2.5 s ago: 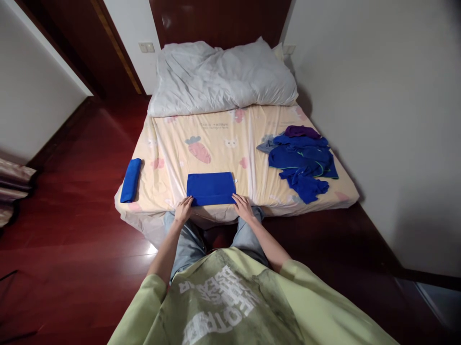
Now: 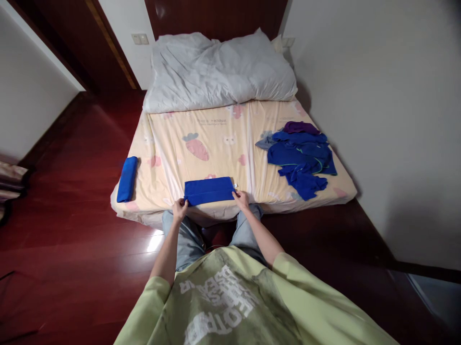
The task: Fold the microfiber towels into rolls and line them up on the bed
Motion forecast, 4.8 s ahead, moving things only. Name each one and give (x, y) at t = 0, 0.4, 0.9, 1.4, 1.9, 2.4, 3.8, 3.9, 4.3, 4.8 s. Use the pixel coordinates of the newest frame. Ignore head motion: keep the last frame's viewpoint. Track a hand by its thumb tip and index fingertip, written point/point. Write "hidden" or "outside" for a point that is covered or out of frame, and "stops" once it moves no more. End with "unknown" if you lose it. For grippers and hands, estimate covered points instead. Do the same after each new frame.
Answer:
blue microfiber towel: (209, 191) (209, 191) (209, 191) (209, 192) (210, 191) (210, 189) (211, 187) (210, 187) (181, 185) (138, 183)
left hand: (187, 200)/(187, 203) (188, 202)/(191, 201) (188, 203)/(191, 197) (185, 205)/(192, 198) (187, 197)/(186, 197) (186, 190)/(186, 194) (190, 193)/(194, 189) (189, 194)/(193, 190) (167, 210)/(172, 203) (135, 205)/(138, 196)
right hand: (233, 192)/(234, 196) (234, 193)/(232, 193) (235, 200)/(229, 192) (237, 200)/(228, 194) (233, 196)/(231, 192) (231, 187)/(232, 189) (233, 189)/(228, 187) (233, 187)/(228, 185) (199, 164)/(194, 166) (144, 161)/(143, 163)

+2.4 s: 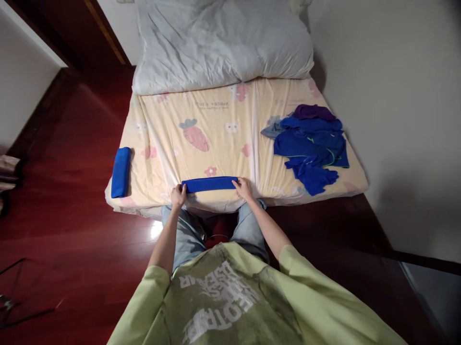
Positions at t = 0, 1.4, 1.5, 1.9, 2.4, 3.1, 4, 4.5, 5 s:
blue microfiber towel: (210, 183) (211, 182) (210, 182) (178, 180) (131, 177) stops
blue microfiber towel: (312, 176) (312, 176) (312, 176) (312, 176) (312, 176) (312, 176) (307, 168) (312, 171) (252, 149)
left hand: (185, 184)/(185, 188) (189, 188)/(193, 183) (187, 189)/(191, 185) (165, 208)/(170, 200) (131, 202)/(133, 192) (150, 211)/(147, 202) (187, 240)/(190, 235) (186, 243)/(192, 237) (183, 227)/(186, 221)
right hand: (233, 181)/(234, 183) (235, 184)/(230, 180) (235, 181)/(230, 179) (197, 157)/(192, 158) (136, 152)/(136, 155) (195, 180)/(190, 186) (306, 177)/(303, 172) (307, 167)/(305, 158) (280, 149)/(280, 128)

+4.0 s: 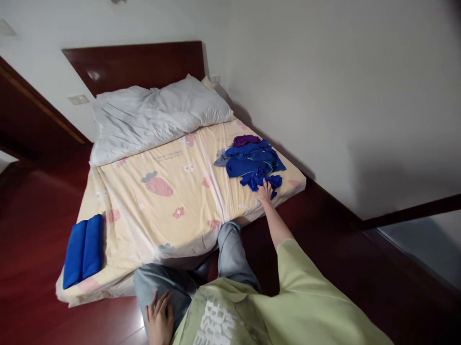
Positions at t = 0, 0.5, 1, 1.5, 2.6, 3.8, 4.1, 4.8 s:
blue microfiber towel: (261, 182) (263, 184) (201, 184) (187, 219) (187, 238) (181, 258) (177, 266) (166, 315)
left hand: (169, 304)/(172, 295) (168, 308)/(175, 297) (157, 288)/(161, 279) (175, 247)/(170, 235) (173, 279)/(172, 269) (125, 338)/(133, 321) outside outside
right hand: (258, 190)/(255, 187) (252, 183)/(249, 176) (206, 182)/(202, 168) (171, 234)/(167, 210) (162, 270)/(166, 251) (192, 267)/(183, 267) (217, 246)/(210, 246) (244, 280)/(244, 279)

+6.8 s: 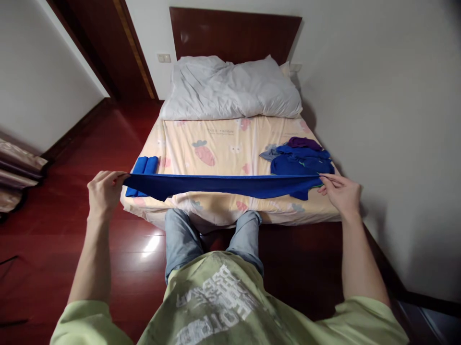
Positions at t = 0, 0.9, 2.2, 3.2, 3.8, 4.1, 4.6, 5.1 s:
blue microfiber towel: (223, 186) (224, 161) (219, 185) stops
left hand: (127, 174)/(128, 175) (151, 135)/(150, 137) (166, 193)/(164, 198) (177, 164)/(174, 167) (174, 166)/(169, 165) (172, 166)/(169, 165) (188, 171)/(183, 165) (188, 171)/(181, 166)
right hand: (319, 177)/(318, 175) (297, 143)/(297, 143) (275, 199)/(271, 198) (261, 166)/(261, 167) (262, 167)/(263, 167) (263, 165)/(264, 166) (252, 170)/(255, 165) (251, 173)/(257, 168)

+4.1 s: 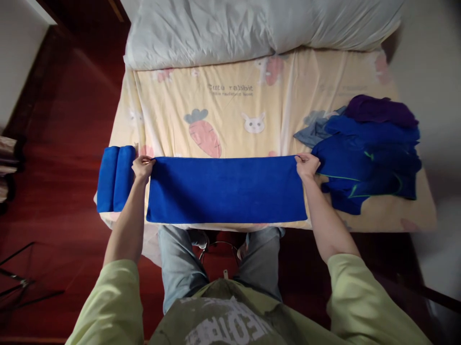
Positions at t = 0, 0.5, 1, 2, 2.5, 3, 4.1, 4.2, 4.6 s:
left hand: (155, 160)/(151, 158) (179, 169)/(171, 159) (180, 171)/(168, 160) (174, 197)/(164, 183) (163, 202)/(155, 190) (163, 208)/(152, 196) (182, 262)/(178, 249) stops
right hand: (296, 154)/(296, 155) (278, 164)/(283, 155) (275, 169)/(286, 160) (285, 197)/(292, 184) (291, 204)/(300, 192) (290, 204)/(298, 193) unknown

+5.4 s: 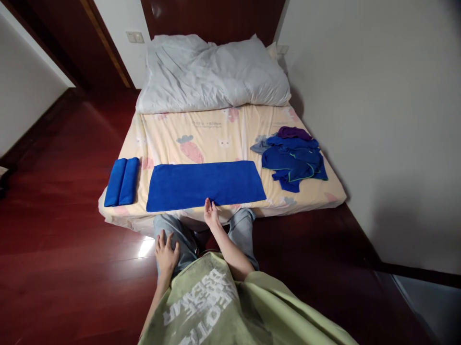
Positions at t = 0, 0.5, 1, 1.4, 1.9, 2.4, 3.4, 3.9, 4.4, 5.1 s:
blue microfiber towel: (206, 185) (206, 185) (207, 185) (207, 186) (208, 183) (210, 177) (203, 165) (212, 188) (205, 144) (209, 178)
left hand: (176, 242)/(173, 234) (199, 179)/(202, 179) (207, 164)/(208, 162) (209, 163)/(208, 164) (206, 157)/(207, 156) (198, 135)/(196, 138) (147, 135)/(142, 128) (157, 165)/(154, 160) (164, 118)/(161, 116) (186, 200)/(186, 199)
right hand: (212, 202)/(210, 199) (211, 203)/(209, 201) (211, 203)/(209, 202) (212, 204)/(209, 202) (214, 203)/(212, 203) (242, 183)/(240, 189) (261, 132)/(257, 140) (269, 154)/(270, 158) (243, 112)/(248, 123) (232, 194)/(234, 195)

